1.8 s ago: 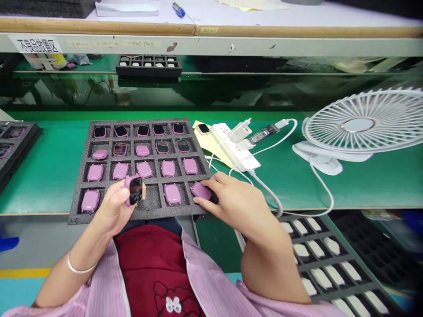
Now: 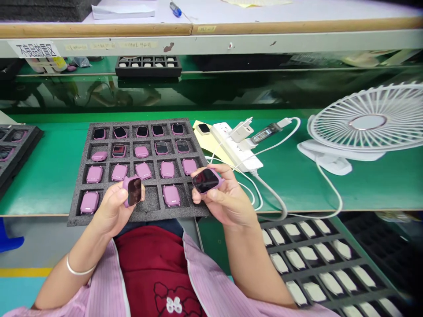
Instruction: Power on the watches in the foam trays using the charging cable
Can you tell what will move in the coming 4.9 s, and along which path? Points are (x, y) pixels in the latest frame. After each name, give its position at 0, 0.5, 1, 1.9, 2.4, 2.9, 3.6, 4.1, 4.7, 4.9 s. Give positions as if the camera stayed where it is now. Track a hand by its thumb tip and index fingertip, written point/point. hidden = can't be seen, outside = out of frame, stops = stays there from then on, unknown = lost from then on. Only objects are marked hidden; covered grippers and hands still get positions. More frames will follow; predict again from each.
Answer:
purple smartwatch: (133, 190) (143, 189) (144, 197) stops
purple smartwatch: (207, 180) (207, 181) (207, 181) (206, 182) (211, 180) (198, 194) stops
white charging cable: (249, 188) (249, 188) (249, 188) (249, 188) (232, 176) (221, 167) (287, 213) (225, 207) (146, 145) (137, 114)
white charging cable: (260, 199) (260, 199) (260, 199) (260, 199) (260, 199) (292, 204) (382, 243) (287, 162) (202, 182) (210, 163)
left hand: (130, 190)/(141, 192) (139, 186)/(148, 178) (148, 197)/(151, 187) (159, 202)/(149, 190) (159, 201)/(148, 189) (156, 200)/(148, 188) (153, 195)/(145, 185) (190, 216)/(196, 202) (103, 144)/(112, 146) (89, 141)/(93, 144)
right hand: (209, 192)/(210, 169) (208, 193)/(211, 169) (208, 194)/(211, 170) (207, 193)/(209, 170) (207, 190)/(216, 169) (223, 173)/(215, 165) outside (270, 192)/(267, 195) (173, 140)/(174, 144) (189, 112)/(193, 107)

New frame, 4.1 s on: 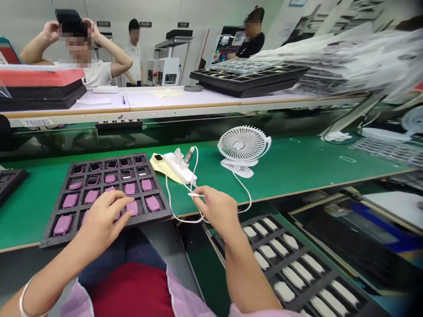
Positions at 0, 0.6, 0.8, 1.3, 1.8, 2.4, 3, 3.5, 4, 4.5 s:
purple smartwatch: (110, 178) (110, 178) (110, 178) (114, 179) (118, 180) (119, 179) (112, 180) (111, 179) (115, 182) (115, 181)
white charging cable: (172, 210) (109, 169) (107, 152) (116, 152) (115, 149) (116, 149) (117, 149) (113, 150) (108, 154) (110, 153)
white charging cable: (194, 172) (138, 184) (147, 175) (163, 161) (167, 164) (165, 167) (153, 162) (150, 164) (151, 168) (151, 167)
left hand: (131, 207)/(135, 198) (81, 172)/(88, 175) (71, 173)/(75, 175) (83, 185)/(85, 182) (82, 173)/(85, 183) (83, 174)/(86, 183) (83, 172)/(86, 183) (83, 174)/(81, 185) (82, 175)/(88, 182) (82, 184)/(90, 179)
right hand: (194, 193)/(193, 195) (127, 165)/(130, 169) (136, 149)/(141, 146) (121, 176)/(119, 179) (122, 171)/(121, 176) (123, 173)/(121, 176) (115, 173)/(113, 180) (112, 172)/(113, 176) (115, 184)/(114, 183) (115, 184)/(114, 183)

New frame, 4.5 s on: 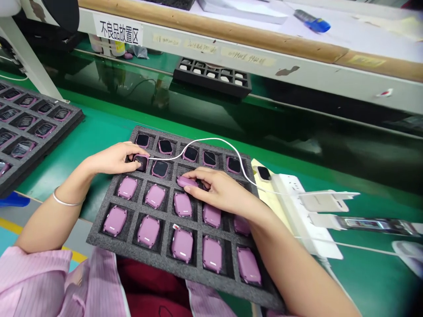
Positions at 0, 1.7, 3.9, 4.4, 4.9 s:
purple smartwatch: (187, 182) hidden hidden (228, 174) (217, 176)
purple smartwatch: (127, 188) (131, 188) hidden (136, 201) (136, 201)
purple smartwatch: (155, 195) (155, 195) (160, 192) (156, 188) (161, 179)
white charging cable: (209, 138) (200, 160) (217, 153) (221, 145) (219, 146)
white charging cable: (344, 245) hidden hidden outside (415, 276)
left hand: (141, 165)/(150, 159) (128, 192)/(129, 187) (154, 198)/(161, 192) (158, 181)/(160, 180) (160, 170)/(161, 168)

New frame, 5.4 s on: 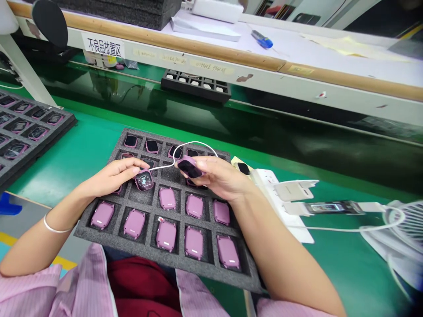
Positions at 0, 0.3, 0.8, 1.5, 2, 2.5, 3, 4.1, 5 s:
purple smartwatch: (189, 167) (187, 168) (188, 162) (185, 163) (175, 177) stops
purple smartwatch: (144, 180) (143, 180) (143, 181) (143, 183) (143, 183) (140, 193) (142, 191) (142, 187) hidden
white charging cable: (192, 142) (192, 143) (191, 142) (192, 142) (194, 142) (191, 144) (198, 142) (213, 144) (213, 144)
white charging cable: (324, 229) (324, 229) (323, 228) (325, 231) (317, 231) (271, 247) (335, 232) (340, 229) (344, 228)
left hand: (144, 169)/(148, 170) (142, 168)/(148, 170) (142, 169)/(148, 170) (142, 170)/(148, 172) (143, 172)/(150, 172) (143, 182)/(148, 184) (148, 182)/(145, 188) (176, 196)/(172, 204) (177, 197)/(170, 193)
right hand: (190, 166)/(179, 169) (191, 158)/(173, 162) (191, 161)/(180, 152) (189, 160)/(176, 156) (169, 181)/(171, 172) (233, 170)/(216, 154) (240, 217)/(224, 213) (235, 203)/(225, 205) (244, 200)/(235, 204)

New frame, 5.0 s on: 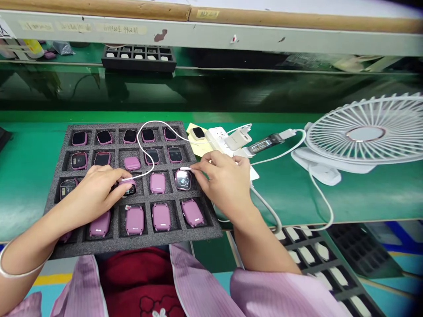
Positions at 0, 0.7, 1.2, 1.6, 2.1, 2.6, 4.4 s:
purple smartwatch: (183, 179) (184, 184) (185, 188) (188, 179) (185, 181) hidden (180, 181)
white charging cable: (152, 122) (147, 123) (148, 121) (147, 122) (148, 121) (148, 122) (132, 158)
white charging cable: (264, 161) (255, 162) (258, 167) (259, 165) (260, 164) (252, 166) (238, 171)
left hand: (132, 184)/(131, 182) (129, 179)/(132, 180) (132, 178)/(134, 176) (132, 180)/(135, 181) (130, 179)/(136, 180) (129, 177)/(134, 183) (41, 236)/(51, 232)
right hand: (196, 164)/(192, 170) (193, 174)/(191, 178) (200, 188)/(194, 190) (197, 172)/(189, 177) (194, 168)/(189, 174) (172, 183)/(165, 189) (167, 175)/(163, 177)

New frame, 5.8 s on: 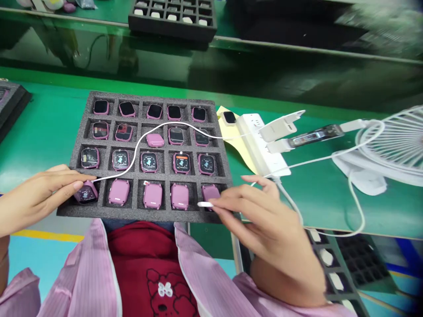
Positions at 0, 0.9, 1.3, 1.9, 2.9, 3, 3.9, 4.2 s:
white charging cable: (162, 125) (159, 127) (159, 126) (166, 119) (165, 115) stops
white charging cable: (294, 165) (251, 182) (256, 180) (270, 175) (276, 170) (265, 176) (248, 185) (250, 185)
left hand: (81, 186)/(95, 183) (91, 185)/(99, 189) (88, 181)/(90, 180) (118, 192)/(122, 183) (121, 189)/(129, 187) (121, 189)/(130, 189) (126, 189)/(133, 190) (126, 187)/(124, 195)
right hand: (217, 201)/(210, 205) (192, 186)/(187, 190) (190, 187)/(185, 189) (192, 184)/(187, 190) (195, 180)/(193, 185) (182, 190)/(181, 195) (171, 187)/(163, 193) (165, 186)/(157, 191)

